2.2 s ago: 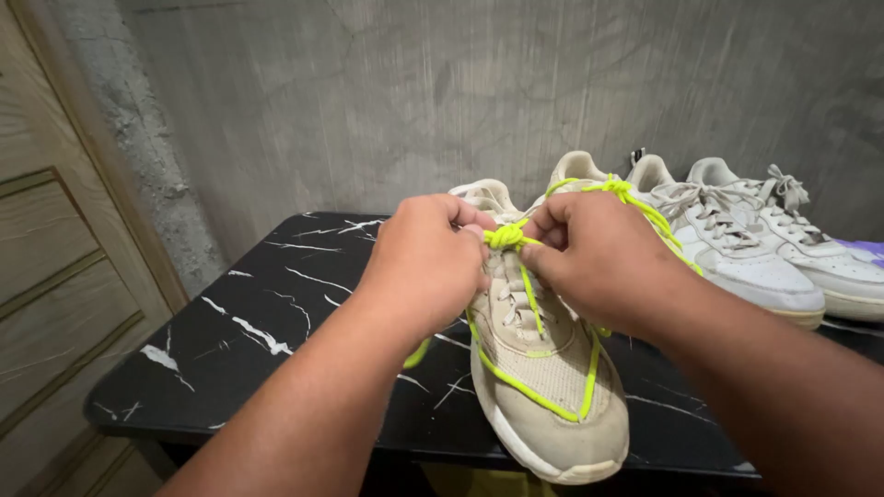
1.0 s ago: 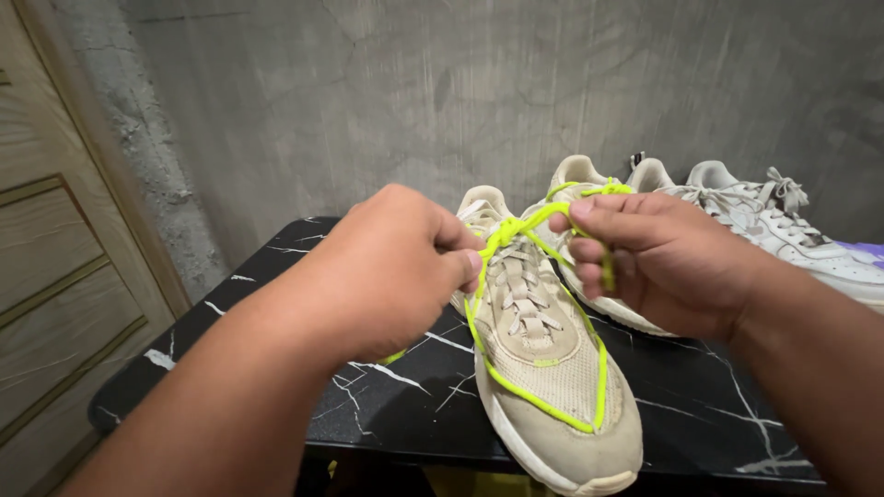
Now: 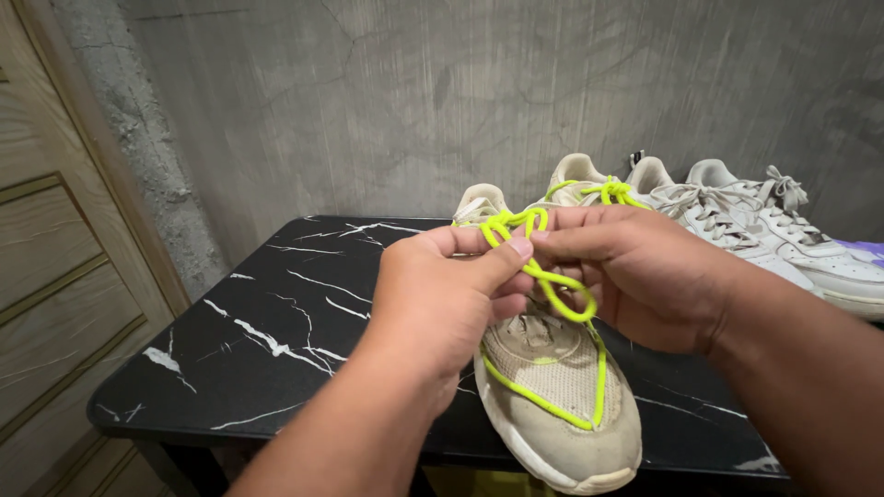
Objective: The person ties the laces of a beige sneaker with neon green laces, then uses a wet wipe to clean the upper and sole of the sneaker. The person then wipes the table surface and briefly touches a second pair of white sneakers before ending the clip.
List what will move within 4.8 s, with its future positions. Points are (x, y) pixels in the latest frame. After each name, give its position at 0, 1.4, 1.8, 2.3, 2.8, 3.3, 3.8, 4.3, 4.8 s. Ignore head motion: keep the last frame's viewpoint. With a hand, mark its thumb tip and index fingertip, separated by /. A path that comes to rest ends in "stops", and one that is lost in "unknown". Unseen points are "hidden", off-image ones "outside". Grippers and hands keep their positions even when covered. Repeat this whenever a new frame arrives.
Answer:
left hand: (523, 241)/(519, 252) (509, 200)/(503, 234) (527, 265)/(524, 245) (503, 279)/(522, 229) (498, 275)/(485, 263) (454, 308)/(423, 323) (414, 331)/(384, 355) (468, 288)/(432, 245) (523, 294)/(482, 317)
right hand: (540, 236)/(520, 249) (507, 255)/(508, 263) (557, 191)/(530, 219) (529, 247)/(532, 284) (523, 261)/(525, 291) (579, 188)/(568, 183) (601, 193)/(591, 188) (567, 273)/(590, 284) (522, 287)/(557, 289)

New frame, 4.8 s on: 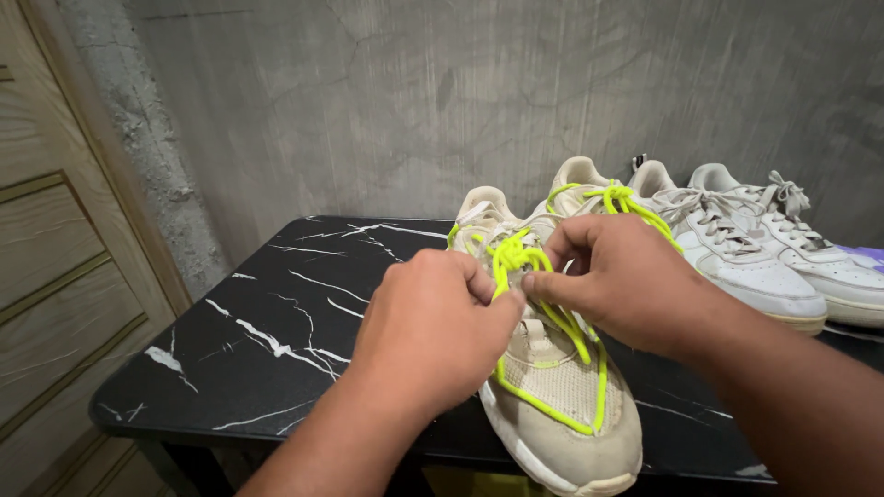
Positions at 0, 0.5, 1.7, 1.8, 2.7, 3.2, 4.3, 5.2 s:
beige sneaker with neon green laces: (539, 341) (537, 336) (526, 271) (526, 271) (526, 271) (526, 271) (504, 275) (512, 275)
purple and white wet wipes pack: (870, 257) (870, 257) (870, 257) (870, 257) outside outside (374, 301) (388, 292)
left hand: (524, 295)/(483, 318) (513, 286)/(504, 246) (443, 160)/(420, 121) (495, 132)/(471, 89) (624, 236)/(612, 196) (620, 228)/(610, 200) (302, 324)/(237, 275) (349, 323)/(350, 299)
right hand: (522, 287)/(558, 290) (513, 293)/(530, 241) (290, 354)/(275, 329) (307, 242)/(297, 209) outside outside (502, 377)/(508, 303) (528, 334)/(535, 292)

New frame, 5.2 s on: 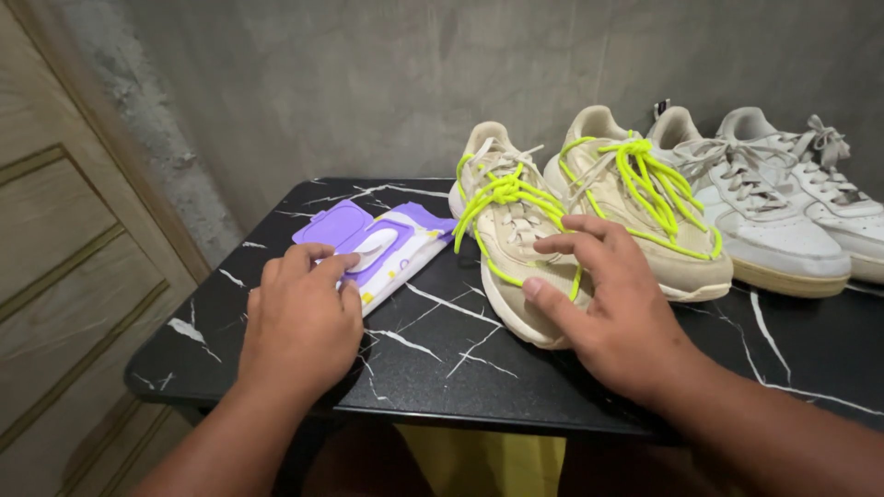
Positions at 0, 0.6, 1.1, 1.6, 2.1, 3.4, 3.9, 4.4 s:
purple and white wet wipes pack: (380, 257) (372, 270) (369, 271) (375, 270) (372, 266) (362, 281) stops
white wet wipe: hidden hidden hidden hidden hidden (349, 225) (325, 181) (431, 183)
left hand: (350, 287)/(350, 262) (360, 277)/(359, 257) (366, 271)/(364, 259) (374, 251)/(360, 252) (378, 255)/(373, 250) (312, 195)/(321, 208) (254, 141)/(284, 142) (377, 108)/(418, 115)
right hand: (533, 294)/(541, 249) (541, 289)/(546, 266) (540, 287)/(545, 266) (539, 285)/(543, 268) (537, 283)/(544, 265) (542, 283)/(546, 265) (538, 281)/(543, 264) (549, 278)/(550, 225)

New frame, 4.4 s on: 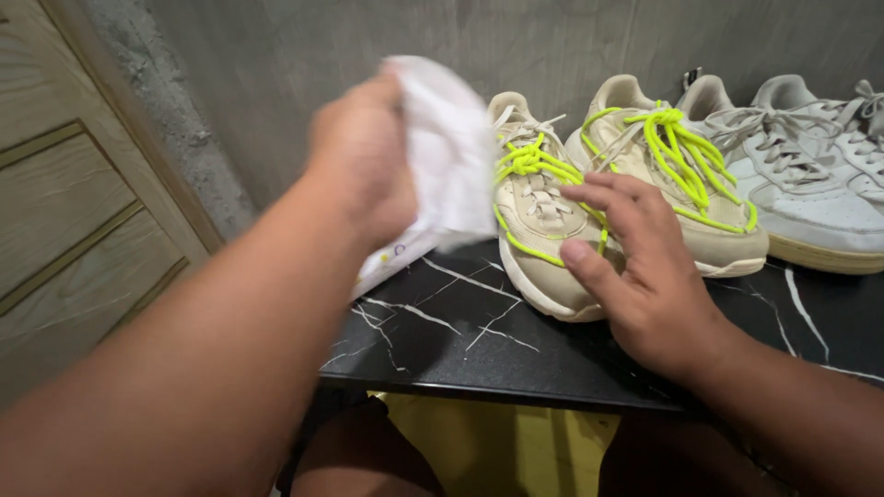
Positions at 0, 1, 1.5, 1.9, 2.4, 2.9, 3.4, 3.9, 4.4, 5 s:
beige sneaker with neon green laces: (541, 207) (541, 207) (541, 207) (541, 207) (541, 207) (541, 207) (562, 215) (564, 210) (530, 201) (510, 201)
purple and white wet wipes pack: (389, 260) (374, 244) (373, 239) (374, 238) (374, 234) (346, 222) stops
white wet wipe: (445, 155) (596, 202) (647, 190) (640, 198) (632, 199) (632, 199) (635, 197) (648, 201) (666, 203) (637, 202)
left hand: (390, 74)/(432, 82) (394, 265)/(382, 252) (396, 259)/(302, 175) (385, 253)/(308, 176) (387, 256)/(359, 245) (487, 163)/(475, 160) (538, 136)/(528, 137) (536, 159)/(532, 164) (553, 242)/(569, 205) (548, 199)/(551, 193)
right hand: (567, 252)/(569, 198) (614, 225)/(594, 201) (659, 196)/(662, 184) (652, 197)/(661, 185) (640, 203)/(647, 187) (639, 200)/(646, 183) (643, 201)/(644, 186) (681, 188)/(670, 179) (682, 183)/(690, 176) (672, 188)/(633, 182)

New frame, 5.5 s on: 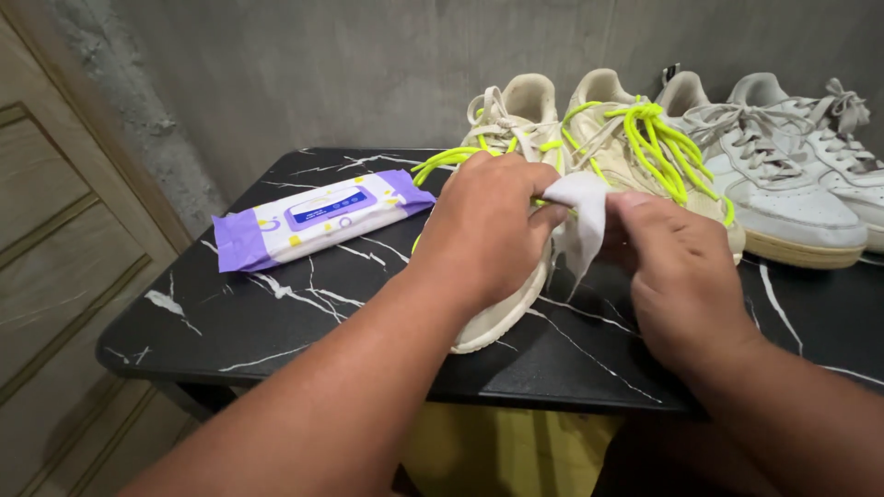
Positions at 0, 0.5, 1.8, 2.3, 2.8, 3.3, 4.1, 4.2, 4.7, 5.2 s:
beige sneaker with neon green laces: (501, 207) (503, 210) (499, 214) (497, 215) (500, 211) (498, 216) (498, 226) (498, 226) (501, 219) (514, 194)
white wet wipe: (581, 218) (588, 228) (595, 232) (576, 262) (574, 248) (570, 260) (594, 234) (601, 234) (610, 222) (635, 200)
left hand: (556, 213)/(552, 204) (557, 226)/(560, 211) (561, 222)/(554, 211) (560, 226)/(556, 217) (559, 227)/(557, 219) (554, 229)/(555, 220) (523, 183)/(538, 140) (486, 164)/(487, 110) (500, 237)/(447, 202) (495, 199)/(484, 231)
right hand: (626, 210)/(583, 215) (582, 225)/(562, 234) (624, 202)/(589, 213) (583, 217)/(560, 242) (591, 227)/(564, 228) (581, 224)/(565, 259) (625, 210)/(595, 218) (629, 209)/(598, 213) (632, 202)/(605, 200) (633, 194)/(611, 181)

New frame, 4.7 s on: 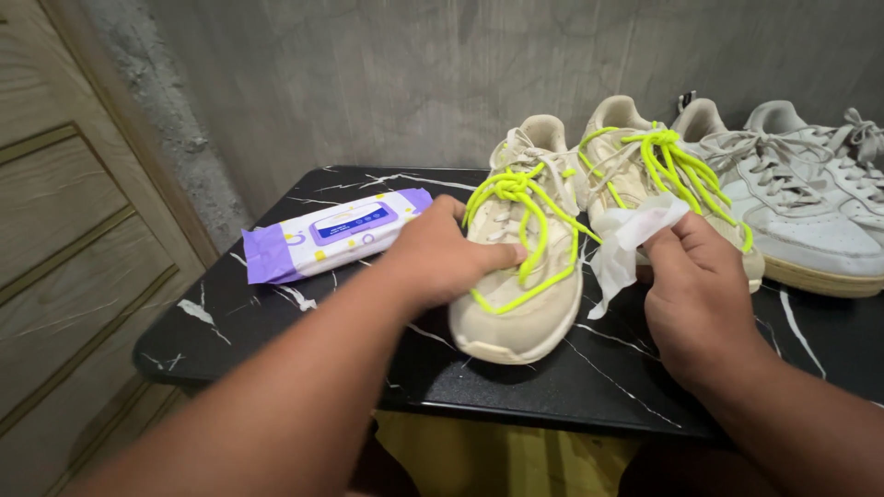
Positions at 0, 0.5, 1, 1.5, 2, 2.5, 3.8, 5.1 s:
beige sneaker with neon green laces: (522, 237) (536, 214) (526, 201) (518, 193) (527, 190) (533, 194) (487, 265) (481, 265)
purple and white wet wipes pack: (343, 233) (343, 233) (343, 233) (343, 233) (317, 204) (298, 218) stops
white wet wipe: (627, 243) (652, 222) (534, 288) (541, 261) (535, 292) (537, 289) (546, 286) (559, 288)
left hand: (520, 255)/(468, 219) (515, 219)/(504, 248) (481, 221)/(488, 227) (475, 218)/(480, 224) (351, 234)/(343, 204) (520, 196)/(507, 129) (522, 159)/(465, 151) (505, 163)/(461, 193)
right hand: (649, 224)/(622, 221) (650, 217)/(628, 203) (548, 271)/(516, 264) (561, 236)/(534, 239) (551, 271)/(528, 283) (556, 263)/(531, 275) (550, 267)/(560, 260) (582, 246)/(561, 258)

